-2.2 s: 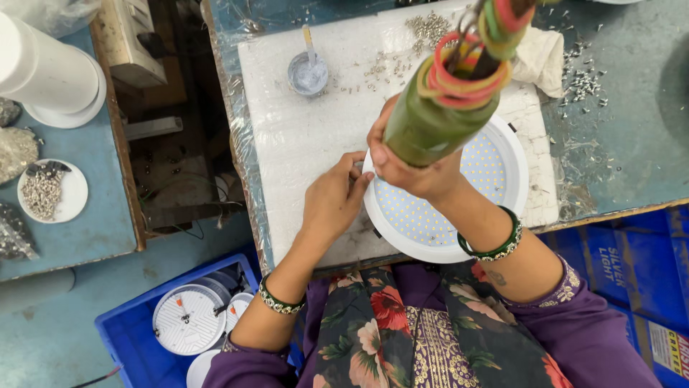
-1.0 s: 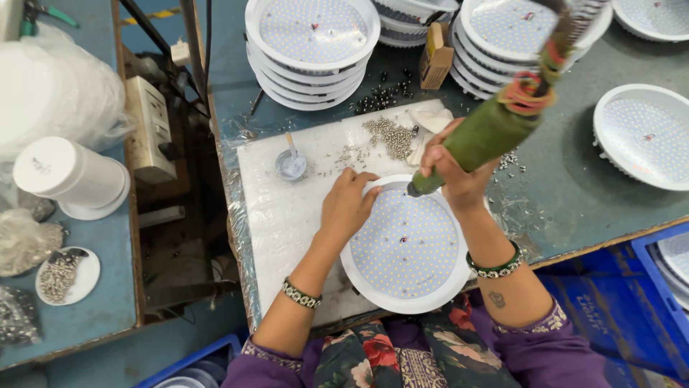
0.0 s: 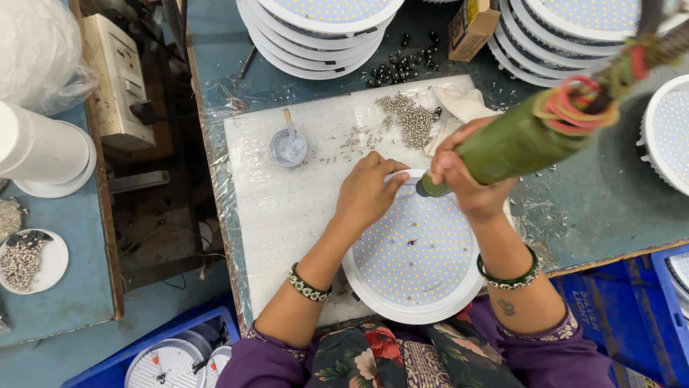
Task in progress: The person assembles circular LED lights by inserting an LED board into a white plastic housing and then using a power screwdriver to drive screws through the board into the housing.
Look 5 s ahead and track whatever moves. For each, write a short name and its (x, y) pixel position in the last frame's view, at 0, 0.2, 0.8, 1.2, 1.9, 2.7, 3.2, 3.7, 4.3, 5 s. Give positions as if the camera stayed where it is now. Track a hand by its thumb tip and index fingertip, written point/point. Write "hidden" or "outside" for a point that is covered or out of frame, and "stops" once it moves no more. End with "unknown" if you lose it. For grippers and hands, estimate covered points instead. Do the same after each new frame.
green power screwdriver: (506, 148) (488, 150) (549, 156) (628, 232) (575, 236) (548, 211) (522, 204) (507, 211) (551, 228) (561, 253)
round white LED light: (413, 246) (413, 243) (414, 243) (412, 233) (409, 230) (407, 235) (406, 232) (405, 231) (411, 233) (411, 233)
left hand: (404, 177)/(406, 171) (398, 174)/(404, 169) (404, 182)/(396, 171) (391, 171)/(381, 164) (390, 170)/(383, 160) (391, 171)/(384, 161) (392, 169)/(383, 161) (392, 169)/(388, 164) stops
right hand: (442, 155)/(462, 138) (426, 154)/(445, 140) (475, 163)/(499, 142) (549, 227)/(575, 203) (510, 220)/(540, 206) (474, 209)/(496, 187) (463, 198)/(482, 181) (440, 200)/(466, 183) (485, 217)/(506, 200) (506, 240)/(522, 224)

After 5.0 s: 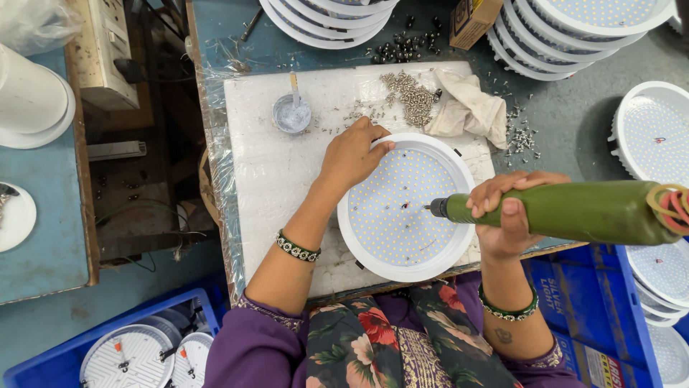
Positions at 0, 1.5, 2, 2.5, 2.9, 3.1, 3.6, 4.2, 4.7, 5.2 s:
green power screwdriver: (560, 211) (499, 198) (465, 203) (495, 188) (524, 241) (522, 238) (491, 234) (515, 267) (511, 291) (507, 287)
right hand: (509, 200)/(523, 188) (455, 197)/(470, 179) (431, 197)/(455, 177) (455, 192)/(473, 175) (503, 241)/(514, 220) (500, 241)/(512, 220) (459, 227)/(485, 218) (495, 270)/(510, 250) (510, 293)/(524, 268) (512, 293)/(523, 270)

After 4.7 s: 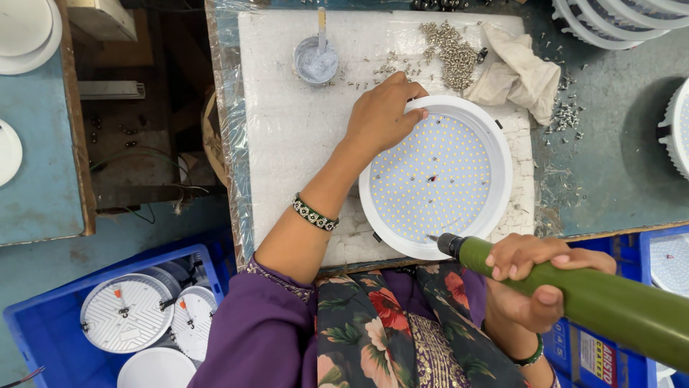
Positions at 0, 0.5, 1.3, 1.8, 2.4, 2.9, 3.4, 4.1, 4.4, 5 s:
green power screwdriver: (581, 296) (574, 291) (512, 272) (621, 234) outside hidden hidden hidden hidden hidden
round white LED light: (435, 178) (434, 178) (426, 173) (438, 176) (452, 175) (461, 177) (670, 135) outside stops
round white LED light: (679, 127) (679, 127) (679, 127) (679, 127) (679, 127) (679, 127) (679, 127) (679, 127) (679, 127) (669, 105)
left hand: (425, 115)/(423, 102) (423, 115)/(422, 103) (425, 115)/(425, 106) (427, 113)/(426, 103) (444, 99)/(440, 88) (460, 99)/(455, 96) (523, 127)/(525, 119) (485, 163)/(485, 146) (486, 163)/(486, 147) (475, 154)/(474, 139)
right hand: (549, 286)/(566, 261) (550, 287)/(563, 262) (521, 292)/(537, 267) (557, 249)/(583, 220) outside (546, 212)/(545, 184) outside outside outside outside

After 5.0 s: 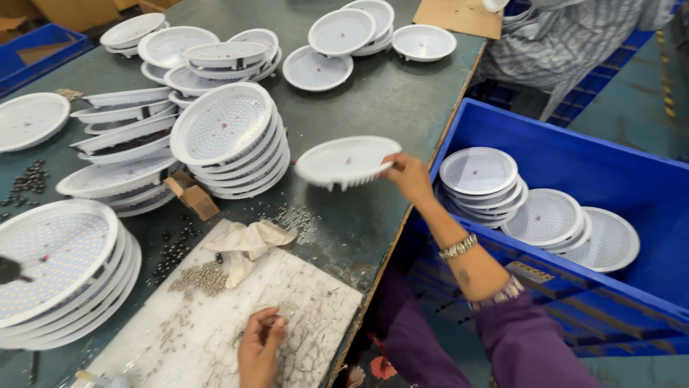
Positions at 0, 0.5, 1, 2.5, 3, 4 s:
round white LED light: (348, 161) (292, 347) (274, 377) (274, 381) (273, 379) outside
left hand: (280, 321)/(276, 309) (211, 364)/(212, 351) (206, 376)/(190, 362) (203, 386)/(196, 360) (207, 374)/(193, 361) outside
right hand: (378, 171)/(380, 162) (342, 387)/(336, 367) (317, 368)/(312, 331) (299, 353)/(303, 330) (300, 364)/(303, 332) (291, 360)/(298, 341)

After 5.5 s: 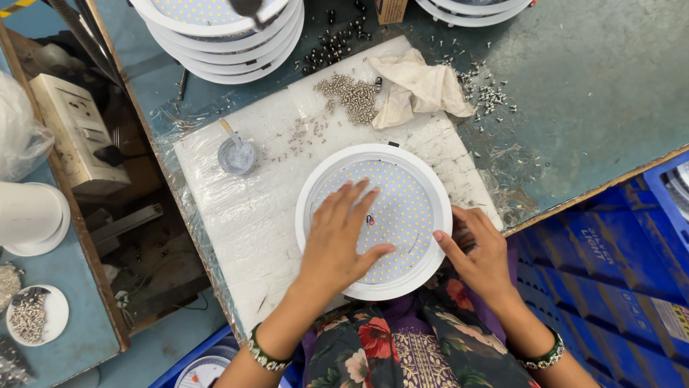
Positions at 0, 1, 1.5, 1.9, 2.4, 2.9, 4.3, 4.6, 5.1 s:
round white LED light: (372, 221) (377, 215) (376, 216) (376, 217) (375, 219) (374, 222) (382, 230) (390, 229) (389, 222)
left hand: (389, 248)/(369, 189) (391, 257)/(394, 186) (385, 259)/(396, 188) (382, 260)/(397, 191) (379, 262)/(397, 194) (378, 266)/(396, 197) (407, 303)/(427, 267) (433, 293)/(424, 242) (433, 261)/(430, 205)
right hand: (437, 233)/(449, 208) (439, 216)/(448, 195) (439, 217)/(449, 198) (439, 218)/(448, 199) (438, 219)/(448, 198) (440, 222)/(448, 202) (486, 238)/(474, 224) (464, 231)/(464, 208) (454, 214)/(459, 196)

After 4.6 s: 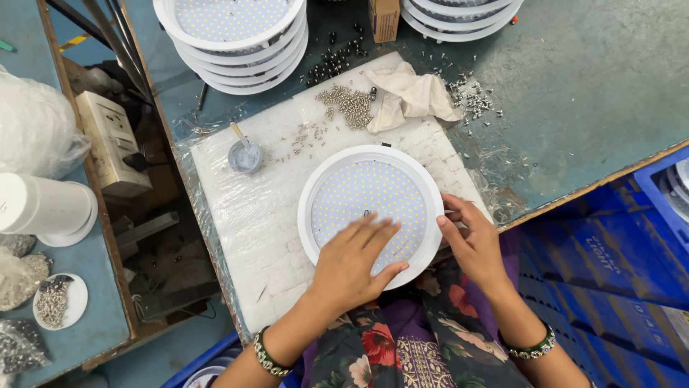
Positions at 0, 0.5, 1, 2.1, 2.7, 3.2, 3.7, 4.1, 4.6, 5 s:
round white LED light: (370, 217) (368, 209) (368, 208) (367, 207) (364, 218) (312, 192) (376, 215) (399, 246) (381, 280) (379, 274)
left hand: (407, 273)/(400, 227) (411, 246)/(406, 194) (414, 242)/(406, 192) (415, 243)/(408, 193) (375, 264)/(360, 205) (313, 247)/(299, 214) (331, 243)/(333, 223) (372, 284)/(364, 251) (384, 343)/(400, 320) (386, 345)/(396, 323)
right hand: (440, 218)/(441, 198) (431, 203)/(435, 187) (429, 204)/(434, 188) (430, 201)/(432, 187) (433, 215)/(430, 196) (438, 236)/(423, 201) (446, 193)/(443, 159) (448, 240)/(450, 209) (426, 335)/(437, 299) (436, 317)/(442, 311)

